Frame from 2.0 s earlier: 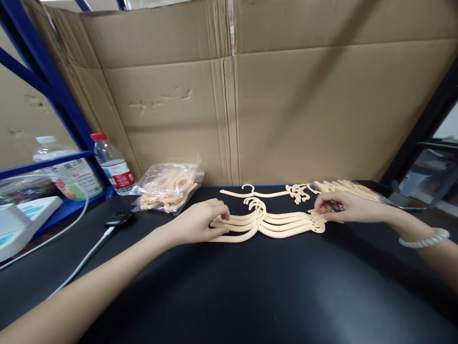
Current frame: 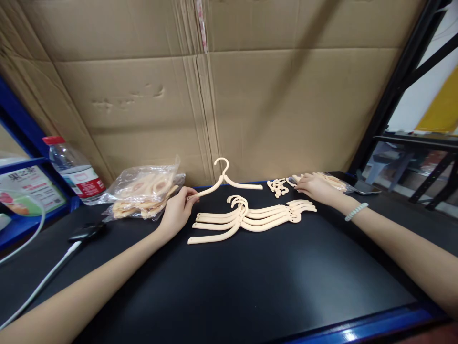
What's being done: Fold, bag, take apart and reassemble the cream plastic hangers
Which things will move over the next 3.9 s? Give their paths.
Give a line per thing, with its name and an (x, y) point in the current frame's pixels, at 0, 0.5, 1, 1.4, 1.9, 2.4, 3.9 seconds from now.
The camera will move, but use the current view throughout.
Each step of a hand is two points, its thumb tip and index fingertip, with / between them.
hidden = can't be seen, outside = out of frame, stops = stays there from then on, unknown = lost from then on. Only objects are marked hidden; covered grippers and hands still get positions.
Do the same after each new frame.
cream plastic hanger: (223, 178) (228, 175) (231, 175) (228, 177) (232, 186) (234, 191) (235, 193)
small cream hanger arm piece: hidden hidden (308, 171) (290, 165) (301, 173) (286, 190) (296, 183)
left hand: (197, 196)/(196, 197) (202, 199)/(200, 200) (203, 201)/(201, 202) (201, 202)/(200, 204) (201, 203)/(206, 203) (202, 205)/(208, 204) (204, 214)/(200, 218)
right hand: (297, 189)/(295, 193) (298, 189)/(292, 193) (305, 168)/(299, 167) (299, 171)/(298, 171) (285, 186)/(287, 185) (280, 193)/(282, 197) (293, 178)/(289, 181)

